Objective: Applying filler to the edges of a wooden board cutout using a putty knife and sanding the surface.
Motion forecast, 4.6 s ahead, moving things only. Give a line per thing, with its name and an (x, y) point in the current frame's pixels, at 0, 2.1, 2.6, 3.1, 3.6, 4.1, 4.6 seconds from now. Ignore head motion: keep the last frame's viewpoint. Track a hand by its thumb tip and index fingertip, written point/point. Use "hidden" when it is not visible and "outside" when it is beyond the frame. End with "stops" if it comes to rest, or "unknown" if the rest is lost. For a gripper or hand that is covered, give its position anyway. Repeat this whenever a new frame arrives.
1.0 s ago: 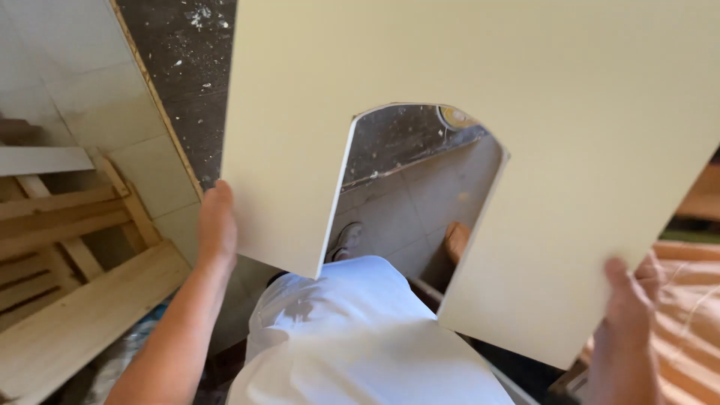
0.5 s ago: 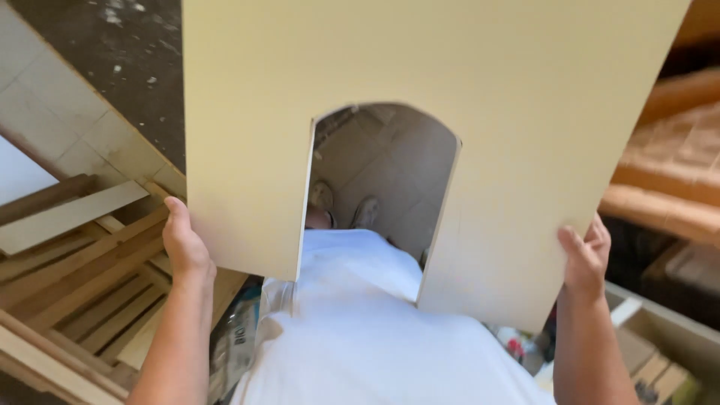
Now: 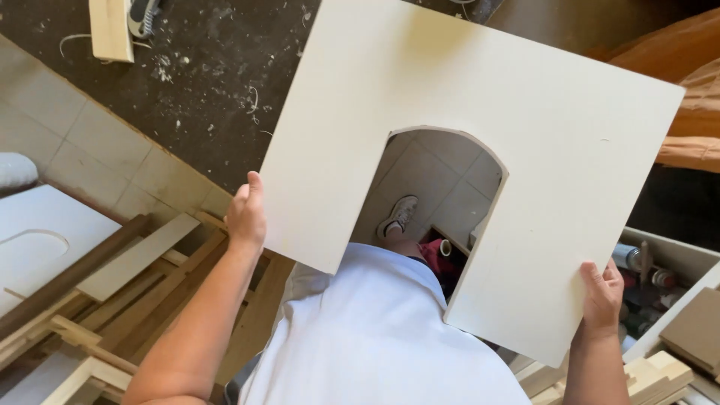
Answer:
white board with arched cutout: (464, 110) (436, 130) stops
putty knife: hidden outside outside outside outside outside (373, 4)
left hand: (249, 173)/(267, 193) outside outside outside outside outside (337, 52)/(346, 33)
right hand: (589, 263)/(584, 247) (529, 244)/(524, 236) stops

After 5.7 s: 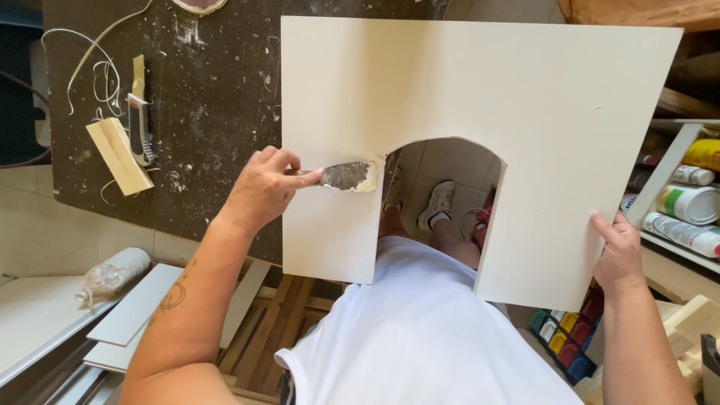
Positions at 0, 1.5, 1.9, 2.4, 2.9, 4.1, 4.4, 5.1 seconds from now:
putty knife: (330, 175) (347, 163) (348, 154) (349, 147) (446, 188) (444, 201) (420, 170) (440, 172)
left hand: (292, 174)/(322, 175) (305, 161)/(336, 161) (316, 146)/(339, 148) (322, 129)/(342, 139) (412, 207)/(432, 181) (404, 212)/(437, 196) (392, 193)/(413, 170) (409, 197)/(430, 178)

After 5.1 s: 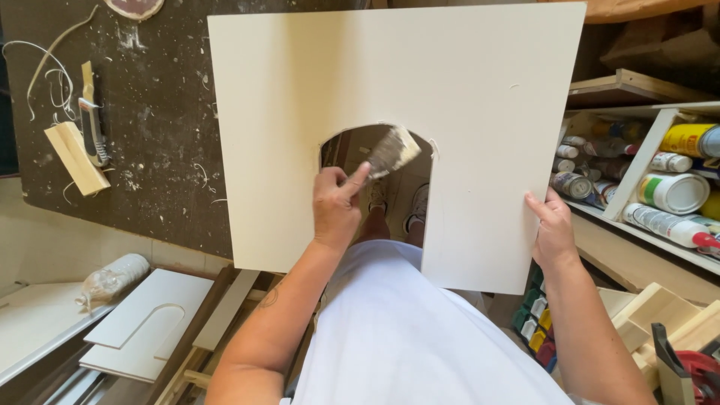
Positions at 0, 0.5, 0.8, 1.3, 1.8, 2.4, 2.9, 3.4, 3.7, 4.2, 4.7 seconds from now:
putty knife: (377, 163) (388, 181) (394, 207) (350, 153) (312, 92) (260, 9) hidden hidden hidden hidden hidden
left hand: (350, 190)/(365, 169) (356, 197)/(378, 180) (358, 215)/(386, 204) (343, 187)/(346, 156) outside outside unknown

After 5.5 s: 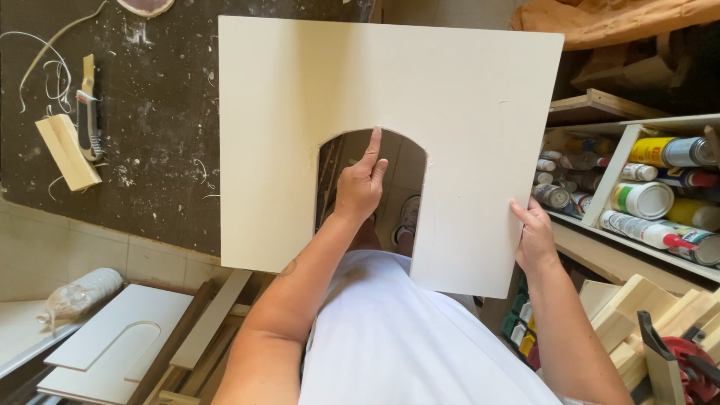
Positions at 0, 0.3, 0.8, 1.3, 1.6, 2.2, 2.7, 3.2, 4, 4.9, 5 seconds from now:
left hand: (384, 164)/(383, 134) (402, 171)/(389, 129) (400, 171)/(398, 135) (405, 170)/(403, 136) (416, 181)/(419, 148) (420, 180)/(419, 144) (422, 185)/(420, 150) (423, 184)/(430, 153) (416, 186)/(422, 149) (416, 205)/(426, 176) (423, 211)/(430, 177)

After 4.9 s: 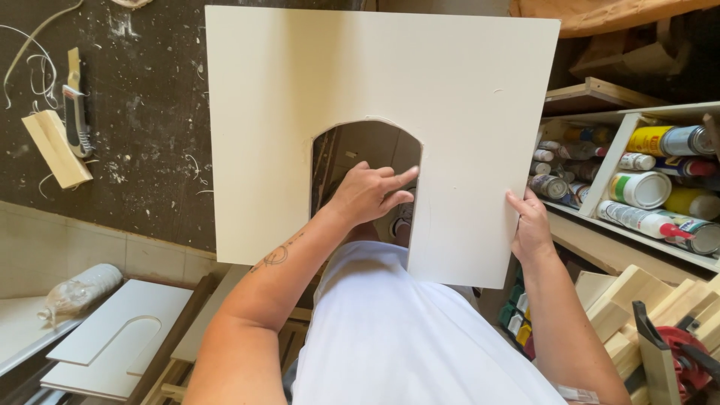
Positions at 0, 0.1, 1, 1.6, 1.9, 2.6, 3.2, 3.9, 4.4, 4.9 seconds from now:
left hand: (411, 197)/(421, 168) (418, 203)/(425, 169) (378, 168)/(340, 130) (388, 167)/(353, 124) (392, 163)/(357, 121) (403, 167)/(379, 122) (407, 178)/(422, 148) (349, 181)/(305, 148) (354, 172)/(312, 139) (358, 175)/(311, 141)

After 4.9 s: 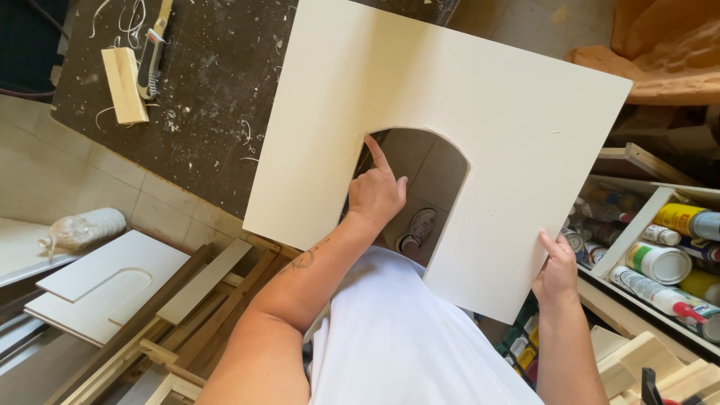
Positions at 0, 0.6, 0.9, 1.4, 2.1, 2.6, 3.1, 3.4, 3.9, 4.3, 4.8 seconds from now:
left hand: (403, 179)/(368, 136) (396, 180)/(366, 135) (385, 172)/(351, 136) (390, 175)/(366, 133) (394, 181)/(366, 135) (414, 179)/(398, 129) (417, 182)/(403, 131) (434, 169)/(424, 121) (419, 177)/(405, 127) (428, 178)/(418, 127) (428, 182)/(432, 135)

